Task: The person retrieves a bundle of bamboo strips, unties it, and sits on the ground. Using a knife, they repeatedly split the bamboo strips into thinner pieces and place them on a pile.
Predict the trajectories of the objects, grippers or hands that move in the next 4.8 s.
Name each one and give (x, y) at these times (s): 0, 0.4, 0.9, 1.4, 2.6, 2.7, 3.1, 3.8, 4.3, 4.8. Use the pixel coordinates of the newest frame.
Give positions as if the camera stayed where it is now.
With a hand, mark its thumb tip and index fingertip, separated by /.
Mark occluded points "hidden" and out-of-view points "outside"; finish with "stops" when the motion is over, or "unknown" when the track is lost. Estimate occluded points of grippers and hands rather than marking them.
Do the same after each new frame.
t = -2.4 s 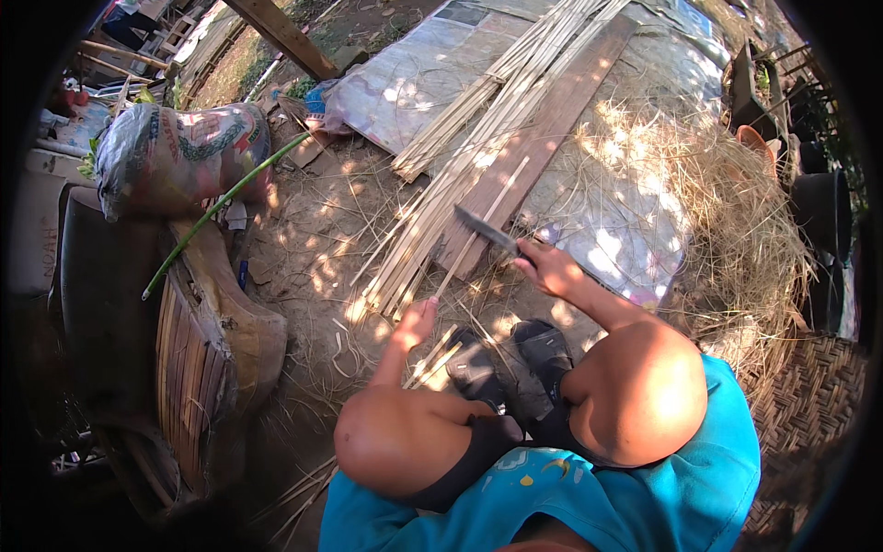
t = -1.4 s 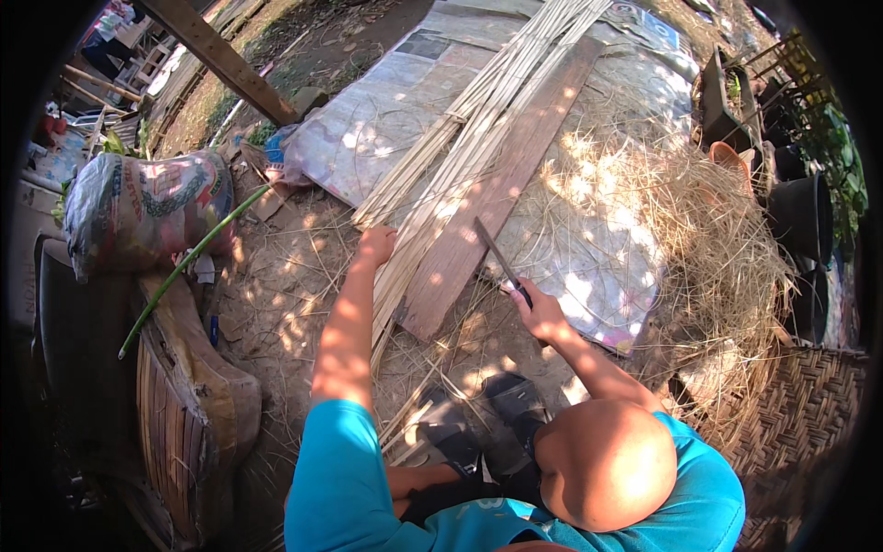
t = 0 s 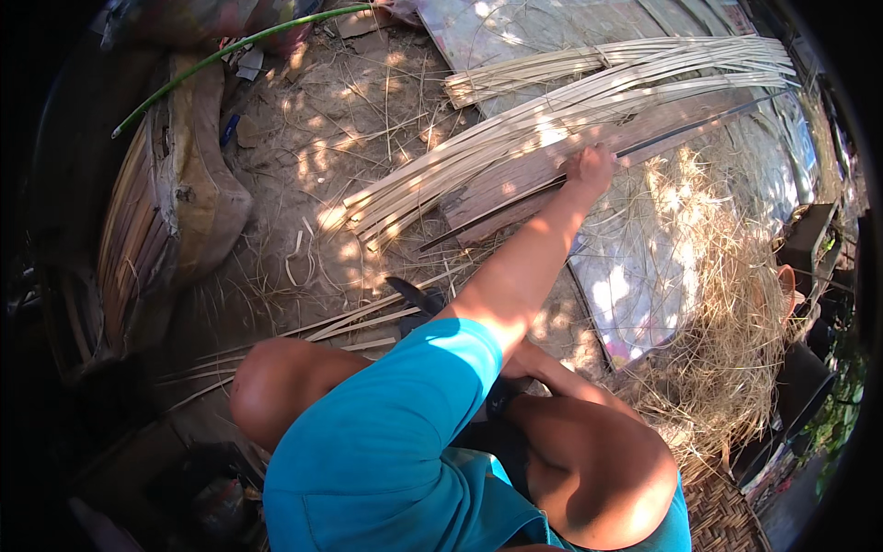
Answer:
knife with dark handle: (425, 302) (396, 324) (529, 193) (541, 239) (580, 194) (642, 187) (653, 192) (633, 187) (694, 213) (506, 218)
thin bamboo strip with one dark side: (607, 159) (612, 150) (604, 150) (566, 167) (571, 180) (571, 176) (581, 172) (559, 181) (547, 181) (530, 179)
left hand: (612, 156)/(599, 158) (611, 151)/(602, 148) (613, 153)/(600, 153) (539, 163)/(530, 149) (409, 254)/(403, 272) (413, 250)/(408, 267) (411, 261)/(406, 260) (409, 260)/(400, 277) (373, 289)/(365, 294) (359, 289)/(354, 311)
right hand: (497, 309)/(501, 281) (493, 313)/(494, 298) (499, 295)/(502, 271) (531, 256)/(533, 261) (591, 233)/(603, 227) (622, 222)/(631, 220) (633, 220)/(638, 224) (619, 220)/(626, 219) (643, 226)/(646, 231) (539, 245)/(547, 229)

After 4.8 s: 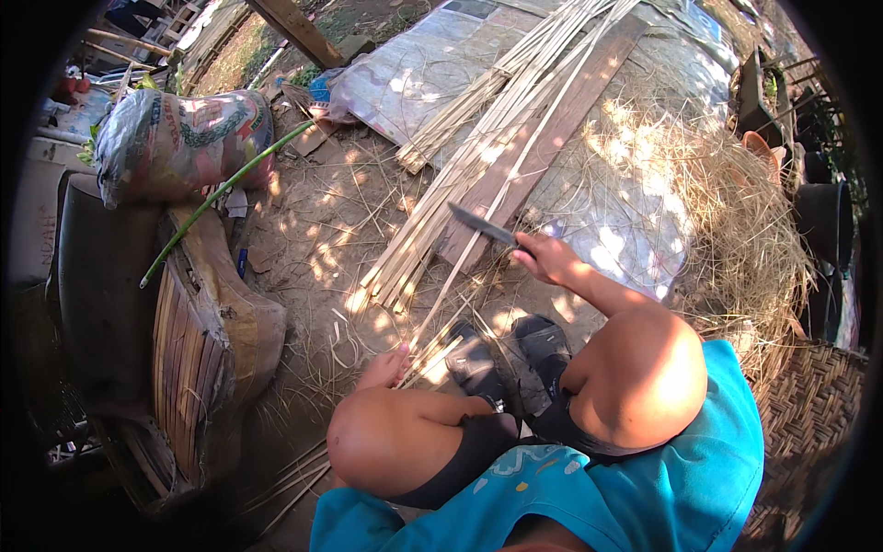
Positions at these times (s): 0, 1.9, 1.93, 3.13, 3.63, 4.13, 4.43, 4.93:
knife with dark handle: (497, 233) (574, 162) (538, 185) (502, 228) (476, 275) (493, 242) (553, 167) (568, 167)
thin bamboo strip with one dark side: (502, 195) (487, 216) (480, 223) (493, 217) (476, 234) (460, 248) (450, 270) (452, 276)
left hand: (405, 344)/(407, 365) (385, 348)/(382, 354) (395, 337)/(390, 341) (407, 315)/(406, 331) (429, 299)/(422, 301) (435, 293)/(433, 307) (412, 332)/(409, 343) (426, 319)/(418, 324)
right hand: (532, 241)/(533, 226) (582, 188)/(587, 185) (555, 215)/(560, 206) (537, 231)/(543, 223) (522, 269)/(523, 252) (527, 244)/(530, 229) (575, 189)/(582, 185) (583, 199)/(589, 194)

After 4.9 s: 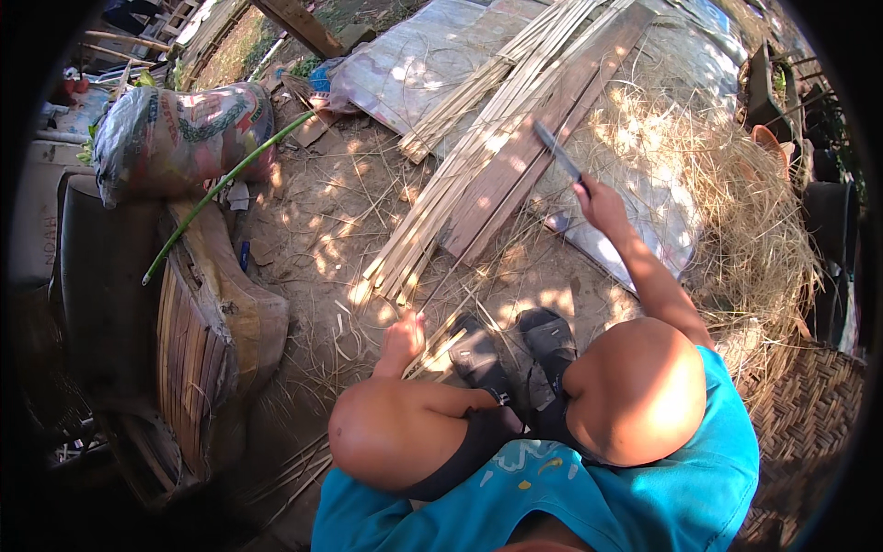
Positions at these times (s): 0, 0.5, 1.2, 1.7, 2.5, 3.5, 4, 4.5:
knife with dark handle: (564, 160) (538, 180) (578, 149) (515, 214) (567, 152) (554, 180) (549, 193) (545, 197)
thin bamboo strip with one dark side: (450, 272) (416, 317) (421, 316) (418, 308) (404, 320) (400, 365) stops
left hand: (425, 316)/(417, 321) (383, 346)/(386, 367) (409, 322)/(408, 337) (418, 310)/(418, 318) (412, 318)/(412, 319) (355, 366)/(348, 355) (431, 216)/(429, 212) (430, 168)/(425, 164)
right hand: (580, 191)/(585, 186) (551, 205)/(556, 195) (578, 173)/(586, 170) (530, 244)/(532, 229) (568, 184)/(574, 181) (565, 206)/(570, 197) (559, 221)/(564, 208) (559, 222)/(566, 208)

